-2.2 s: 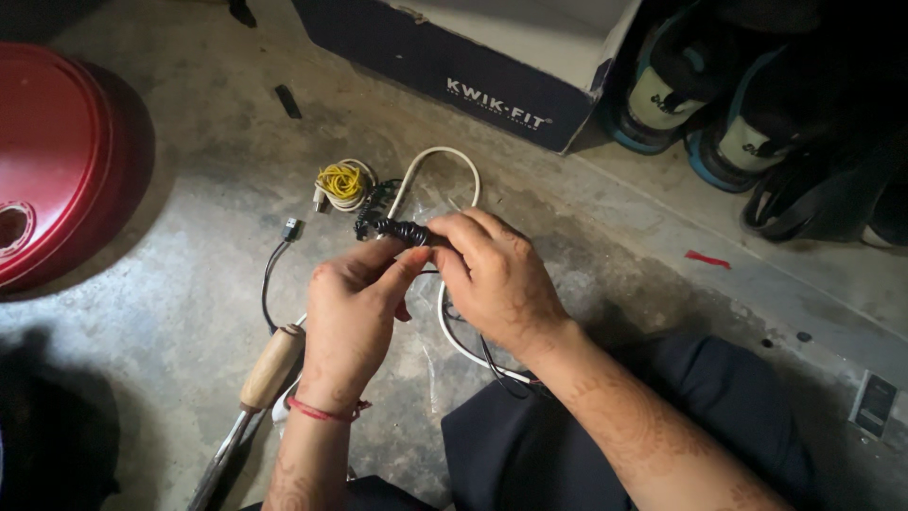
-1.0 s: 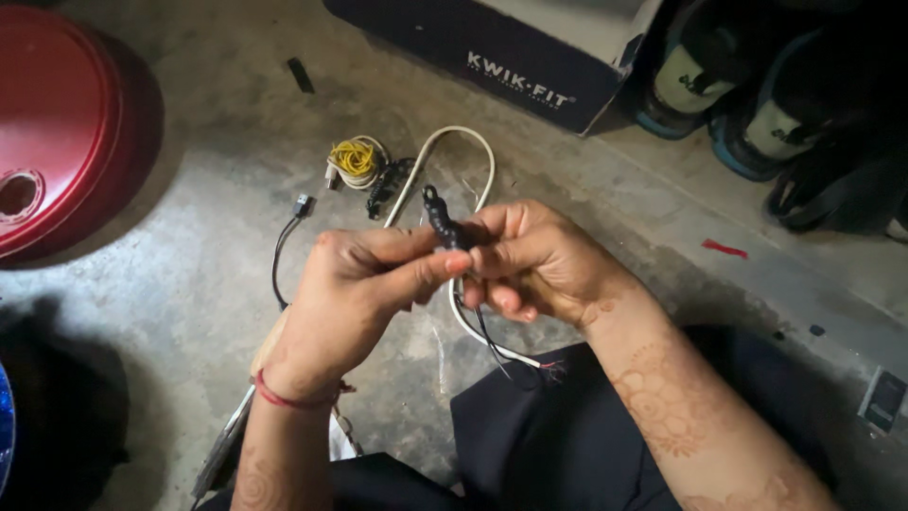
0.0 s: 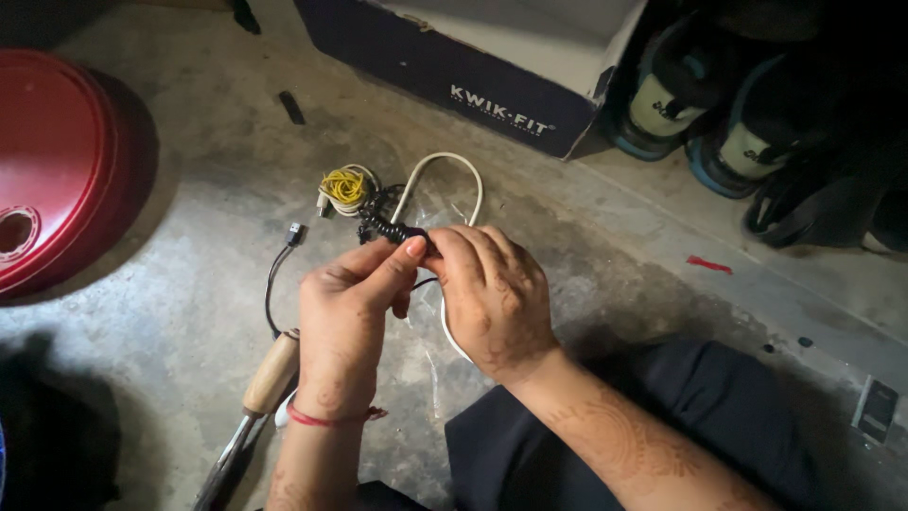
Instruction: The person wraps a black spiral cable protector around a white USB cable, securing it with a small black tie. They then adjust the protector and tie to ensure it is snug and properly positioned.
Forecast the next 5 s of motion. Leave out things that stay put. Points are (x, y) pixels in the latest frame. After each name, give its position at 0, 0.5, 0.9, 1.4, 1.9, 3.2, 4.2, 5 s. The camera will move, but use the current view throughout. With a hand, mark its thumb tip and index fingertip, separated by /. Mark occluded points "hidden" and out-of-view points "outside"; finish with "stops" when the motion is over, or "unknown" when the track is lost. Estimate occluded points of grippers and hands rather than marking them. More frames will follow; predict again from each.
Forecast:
black coiled USB cable: (402, 233) (410, 232) (414, 234) (419, 234) (424, 238) (406, 229) (407, 245) (415, 232)
left hand: (416, 244)/(417, 278) (425, 251)/(426, 277) (425, 252)/(430, 269) (428, 257)/(428, 274) (436, 269)/(434, 271) (422, 244)/(424, 275) (420, 265)/(407, 268) (419, 257)/(406, 240)
right hand: (428, 254)/(436, 233) (446, 257)/(444, 240) (449, 257)/(445, 242) (442, 258)/(434, 275) (458, 251)/(454, 285) (430, 264)/(437, 235) (435, 268)/(438, 252) (440, 259)/(439, 226)

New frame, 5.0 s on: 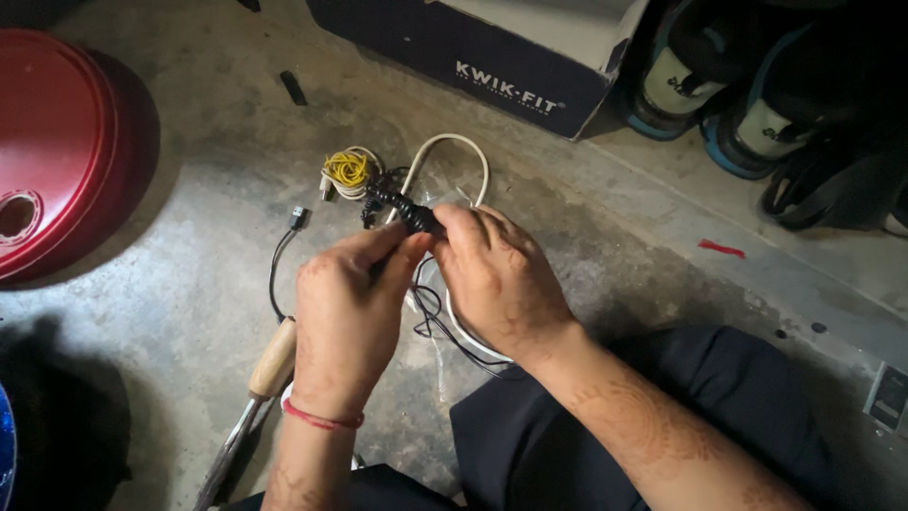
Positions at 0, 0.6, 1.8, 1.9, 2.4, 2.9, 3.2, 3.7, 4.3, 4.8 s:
black coiled USB cable: (416, 216) (418, 208) (412, 206) (409, 203) (421, 210) (426, 215) (430, 219) (413, 216) (408, 218) (444, 213)
left hand: (420, 241)/(407, 224) (428, 233)/(427, 234) (410, 231)/(414, 221) (410, 230)/(412, 226) (432, 229)/(428, 232) (451, 234)/(451, 221) (457, 241)/(451, 215) (428, 234)/(434, 237) (431, 231)/(428, 239) (430, 251)/(434, 183)
right hand: (442, 243)/(441, 210) (453, 233)/(450, 205) (431, 239)/(436, 211) (435, 234)/(440, 207) (450, 221)/(453, 229) (465, 219)/(455, 250) (475, 222)/(468, 253) (442, 232)/(426, 246) (433, 247)/(430, 203) (447, 226)/(446, 189)

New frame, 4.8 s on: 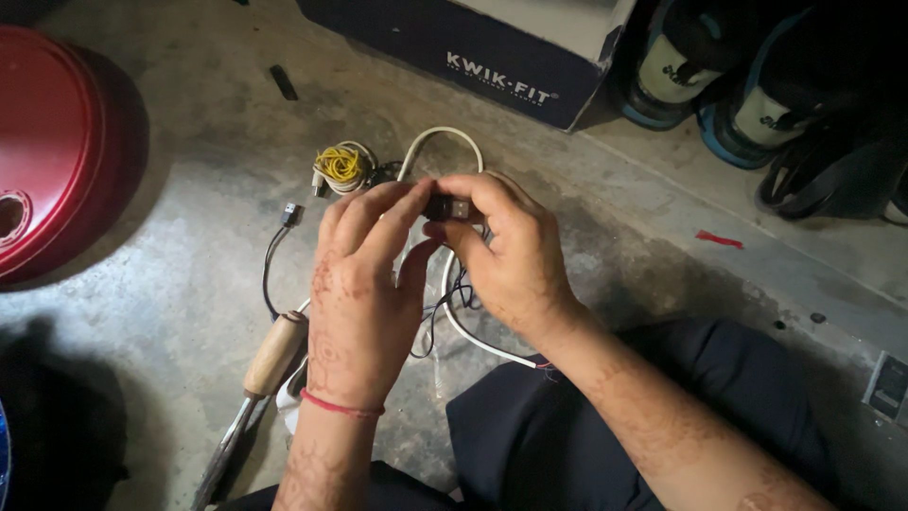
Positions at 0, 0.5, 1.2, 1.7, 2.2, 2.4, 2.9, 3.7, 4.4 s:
black coiled USB cable: (438, 207) (423, 216) (430, 230) (433, 235) (414, 220) (410, 220) (416, 230) (427, 212) (445, 200)
left hand: (425, 245)/(428, 177) (428, 240)/(417, 191) (424, 247)/(417, 239) (435, 253)/(418, 260) (426, 243)/(411, 256) (429, 230)/(416, 251) (430, 241)/(445, 258) (441, 213)/(416, 197) (462, 245)/(418, 177)
right hand: (441, 221)/(440, 183) (444, 232)/(428, 189) (448, 237)/(448, 218) (438, 237)/(440, 231) (429, 242)/(425, 229) (433, 236)/(435, 230) (439, 237)/(411, 205) (451, 204)/(453, 199) (451, 197)/(462, 205)

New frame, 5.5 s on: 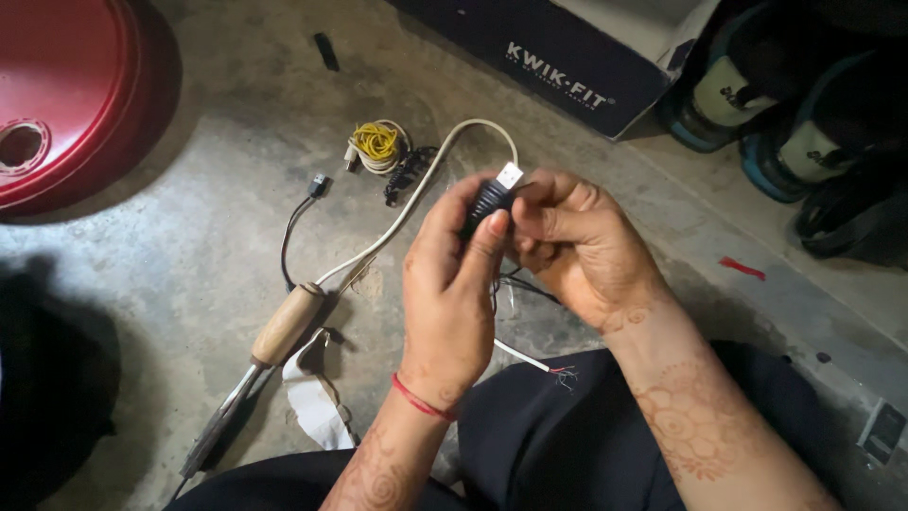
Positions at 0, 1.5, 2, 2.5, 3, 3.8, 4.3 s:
black coiled USB cable: (487, 203) (490, 190) (492, 184) (497, 194) (505, 210) (485, 199) (472, 214)
left hand: (501, 213)/(495, 173) (496, 214)/(477, 197) (501, 201)/(482, 191) (480, 209)/(504, 220) (474, 215)/(502, 256) (483, 211)/(470, 209) (480, 229)/(472, 214)
right hand: (529, 208)/(530, 195) (529, 221)/(517, 204) (542, 198)/(544, 191) (536, 212)/(501, 175) (533, 215)/(519, 206) (491, 208)/(496, 209) (484, 220)/(488, 217)

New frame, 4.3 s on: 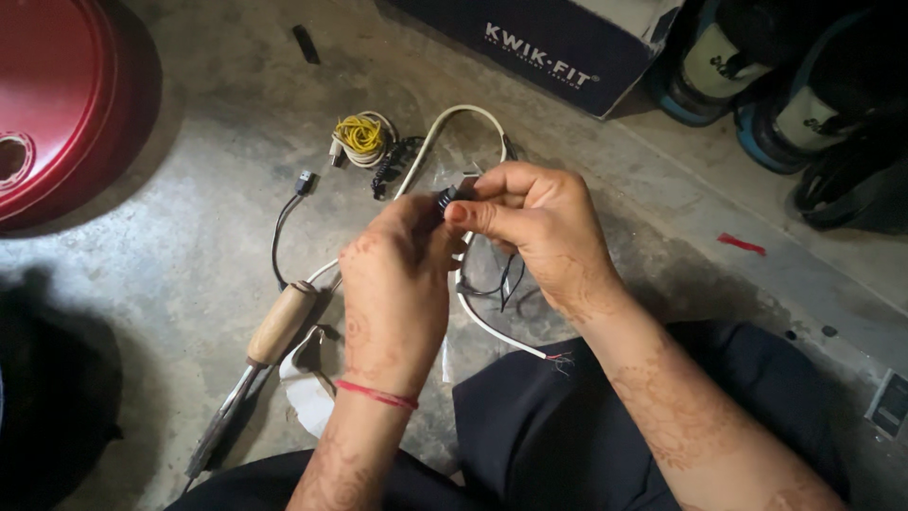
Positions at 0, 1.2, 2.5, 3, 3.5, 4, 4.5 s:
black coiled USB cable: (444, 203) (458, 198) (440, 184) (436, 186) (440, 175) (477, 200) (468, 194)
left hand: (452, 218)/(444, 204) (444, 205)/(469, 235) (446, 192)/(425, 194) (441, 203)/(416, 201) (440, 190)/(419, 167) (470, 219)/(463, 181) (455, 224)/(446, 203)
right hand: (457, 209)/(462, 206) (477, 213)/(481, 200) (481, 204)/(476, 181) (475, 216)/(471, 208) (479, 206)/(474, 198) (497, 185)/(489, 165) (477, 227)/(470, 212)

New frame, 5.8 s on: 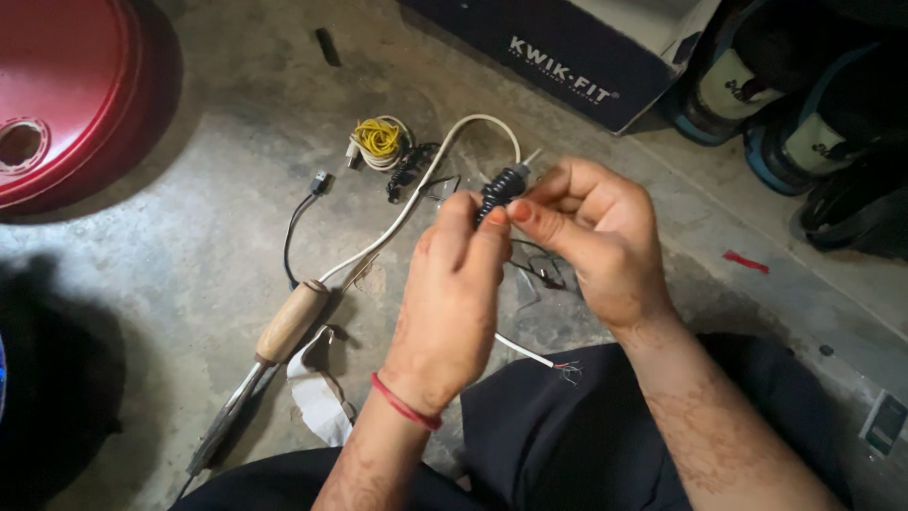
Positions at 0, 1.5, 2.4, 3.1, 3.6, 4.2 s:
black coiled USB cable: (499, 192) (484, 209) (462, 218) (463, 214) (420, 236) (382, 234)
left hand: (517, 215)/(504, 219) (509, 224)/(484, 203) (478, 218)/(457, 216) (481, 217)/(456, 237) (380, 181)/(409, 210) (328, 159)/(357, 187)
right hand: (524, 208)/(523, 203) (503, 220)/(506, 214) (481, 240)/(493, 230) (490, 243)/(493, 235) (474, 256)/(465, 246) (515, 194)/(528, 199)

